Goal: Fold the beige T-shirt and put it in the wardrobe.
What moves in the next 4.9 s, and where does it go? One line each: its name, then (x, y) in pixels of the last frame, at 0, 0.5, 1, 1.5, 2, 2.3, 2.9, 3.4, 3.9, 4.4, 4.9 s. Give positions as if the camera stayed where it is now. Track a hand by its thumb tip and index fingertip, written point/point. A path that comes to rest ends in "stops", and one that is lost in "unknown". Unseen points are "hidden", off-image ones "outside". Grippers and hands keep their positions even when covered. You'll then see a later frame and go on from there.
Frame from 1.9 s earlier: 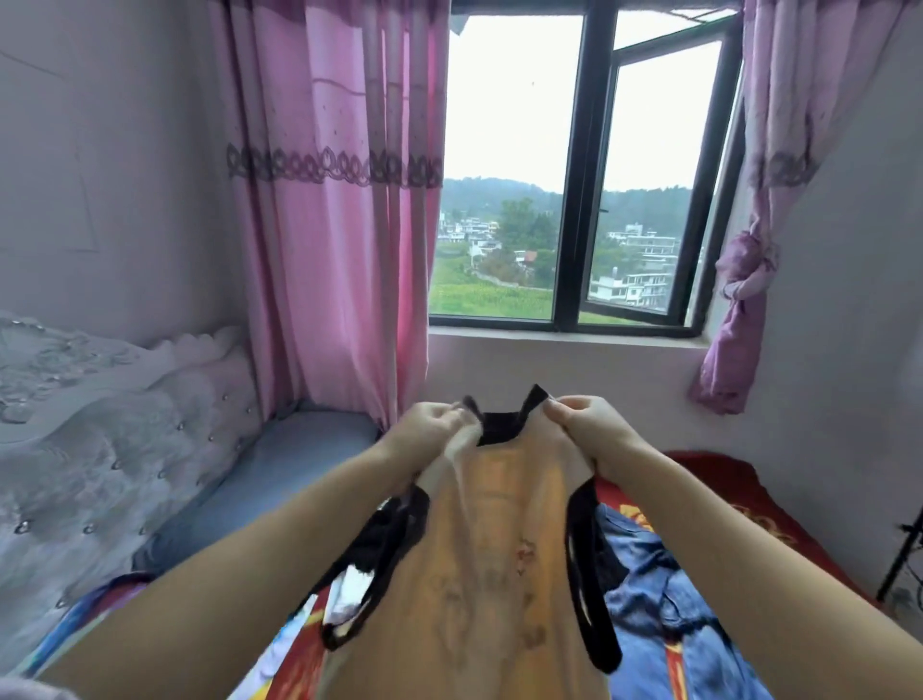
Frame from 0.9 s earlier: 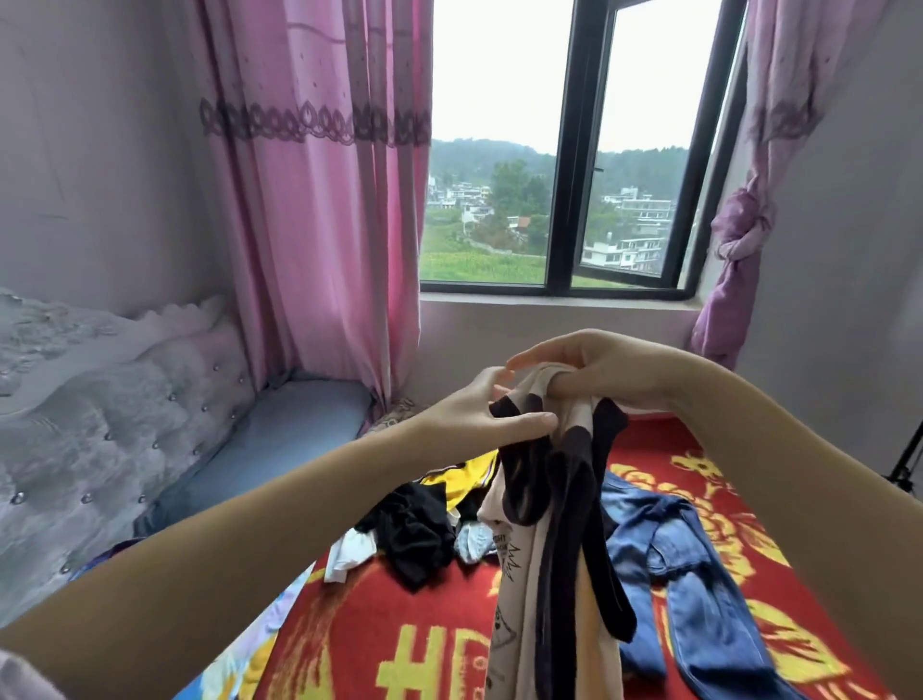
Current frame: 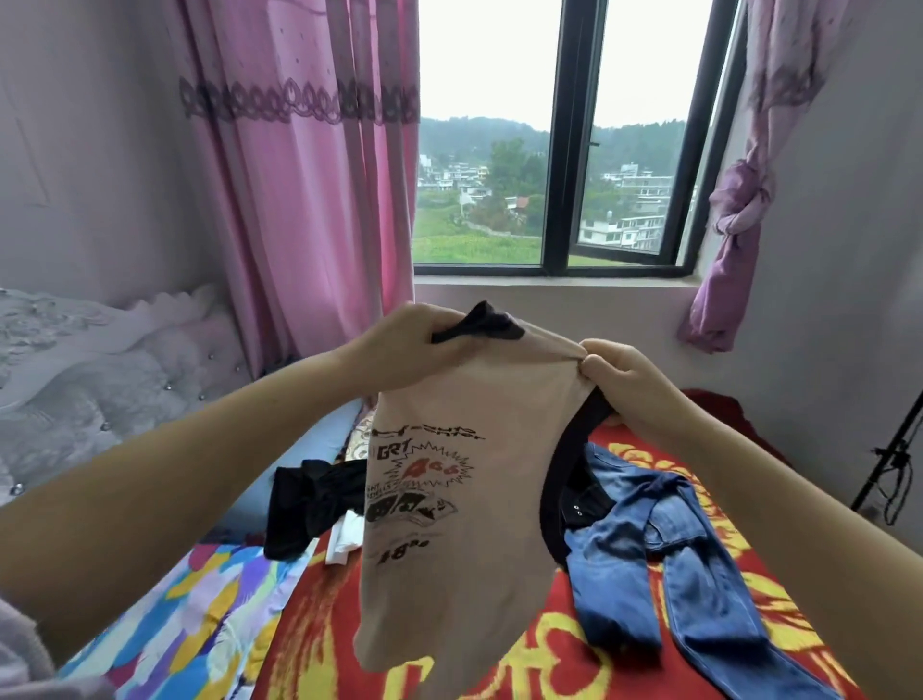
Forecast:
beige T-shirt with dark trim: (461, 505) (470, 524) (479, 443) (507, 572) outside (514, 668) (515, 678) outside (515, 696) (515, 695) outside
left hand: (480, 344)/(479, 351) (465, 389)/(453, 389) (470, 321)/(468, 328) (501, 636)/(508, 625) outside outside outside outside outside outside outside
right hand: (572, 364)/(576, 384) (548, 372)/(554, 381) (555, 314)/(550, 325) (559, 614)/(584, 637) outside outside outside outside outside outside outside

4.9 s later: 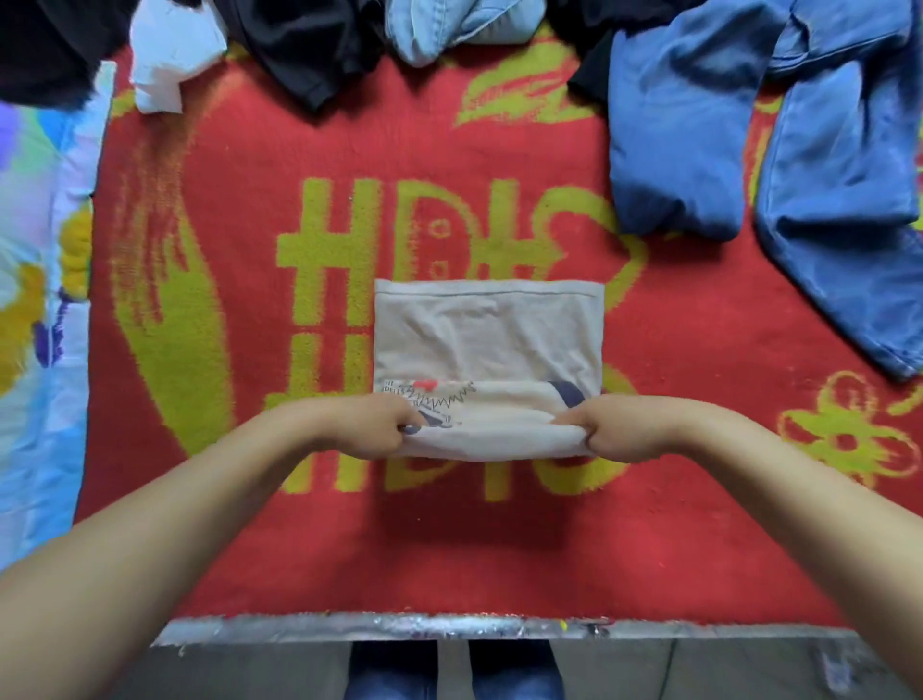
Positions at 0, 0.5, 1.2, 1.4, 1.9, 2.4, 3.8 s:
beige T-shirt with dark trim: (489, 372) (488, 361) (488, 360) (488, 355) (391, 227) hidden outside
left hand: (390, 434)/(411, 456) (396, 303)/(395, 318) (451, 446)/(479, 373) (436, 395)/(476, 347) (252, 255)/(326, 162) unknown
right hand: (600, 441)/(558, 456) (564, 315)/(580, 316) (523, 442)/(498, 367) (533, 402)/(493, 352) (472, 252)/(388, 181) unknown

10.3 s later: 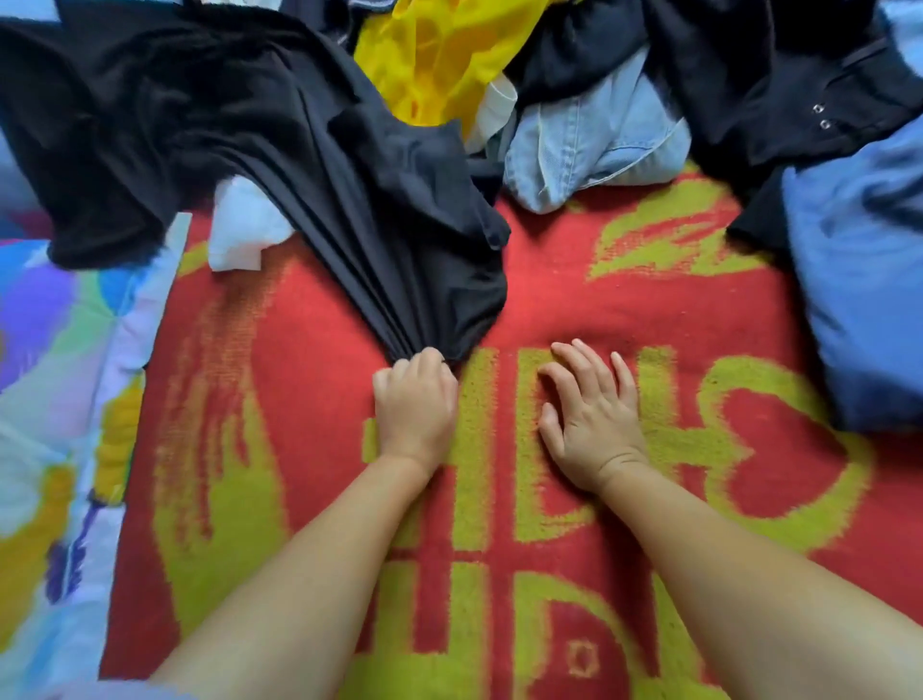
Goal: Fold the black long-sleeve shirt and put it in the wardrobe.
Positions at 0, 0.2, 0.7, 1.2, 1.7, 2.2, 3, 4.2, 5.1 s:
black shirt: (288, 152) (325, 266) hidden hidden hidden hidden hidden hidden hidden
left hand: (443, 362)/(436, 378) (447, 502)/(430, 505) unknown
right hand: (546, 404)/(545, 369) (543, 431)/(543, 380) unknown

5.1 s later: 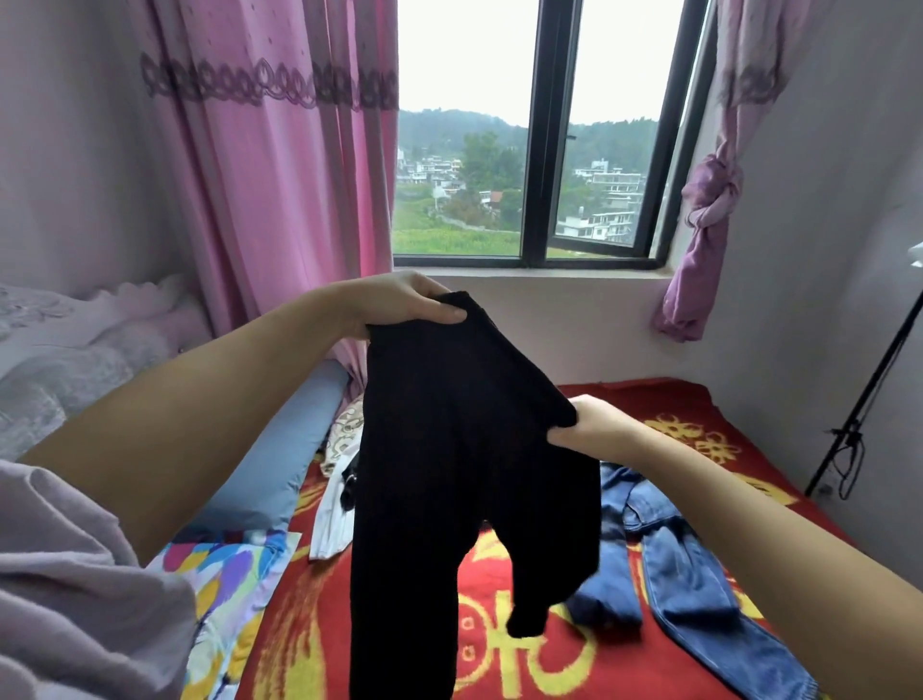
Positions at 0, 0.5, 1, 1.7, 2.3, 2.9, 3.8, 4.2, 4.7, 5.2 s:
black shirt: (447, 476) (469, 491) (480, 445) (405, 682) (407, 683) (409, 696) (393, 660) (412, 668) (415, 656) (442, 640)
left hand: (466, 319)/(465, 332) (436, 364)/(434, 372) (372, 387)/(388, 384) outside outside outside outside outside (306, 696)/outside (360, 650)/(349, 641)
right hand: (551, 435)/(561, 440) (588, 446)/(582, 448) (553, 442)/(541, 425) outside outside outside outside/(415, 687) outside outside outside

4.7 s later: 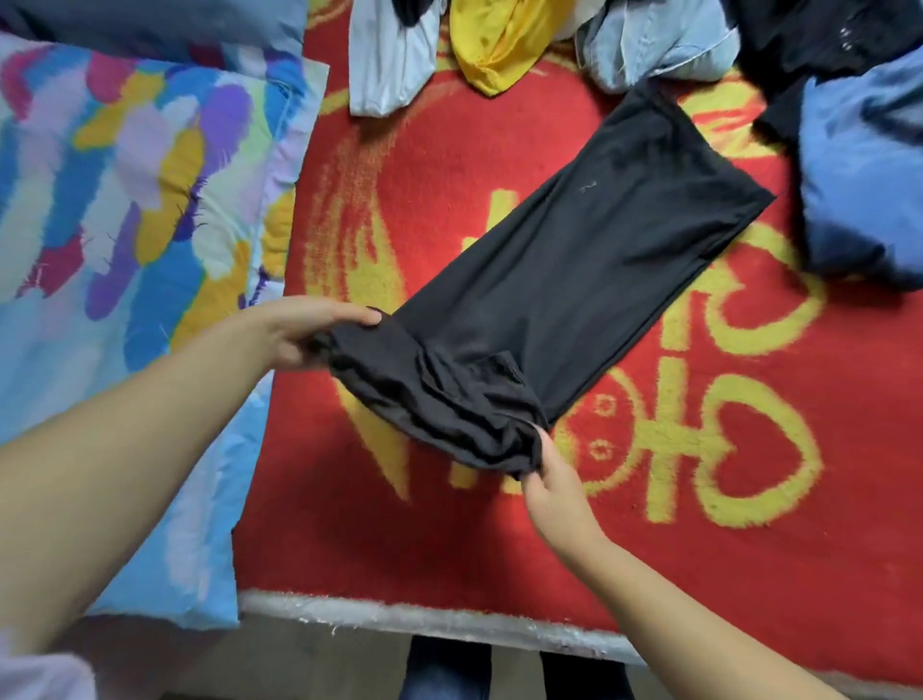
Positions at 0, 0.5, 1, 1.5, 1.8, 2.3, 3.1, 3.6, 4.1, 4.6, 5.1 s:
black shirt: (555, 296) (584, 270) (598, 259) (591, 296) (588, 404) (596, 372) (588, 377) (594, 371) (600, 373) (593, 367) (595, 360)
left hand: (381, 323)/(383, 335) (452, 266)/(432, 250) (463, 336)/(476, 276) (446, 372)/(489, 358) (469, 456)/(468, 465) (501, 339)/(494, 350) (485, 374)/(469, 374) (479, 427)/(545, 392) (525, 299)/(528, 314) (498, 322)/(493, 339) (536, 412)/(585, 356)
right hand: (515, 458)/(498, 413) (574, 384)/(571, 380) (526, 403)/(576, 342) (601, 440)/(559, 390) (661, 542)/(643, 533) (693, 410)/(695, 412) (672, 438)/(694, 436) (640, 478)/(611, 420) (696, 334)/(697, 331) (698, 351)/(696, 361) (622, 426)/(625, 354)

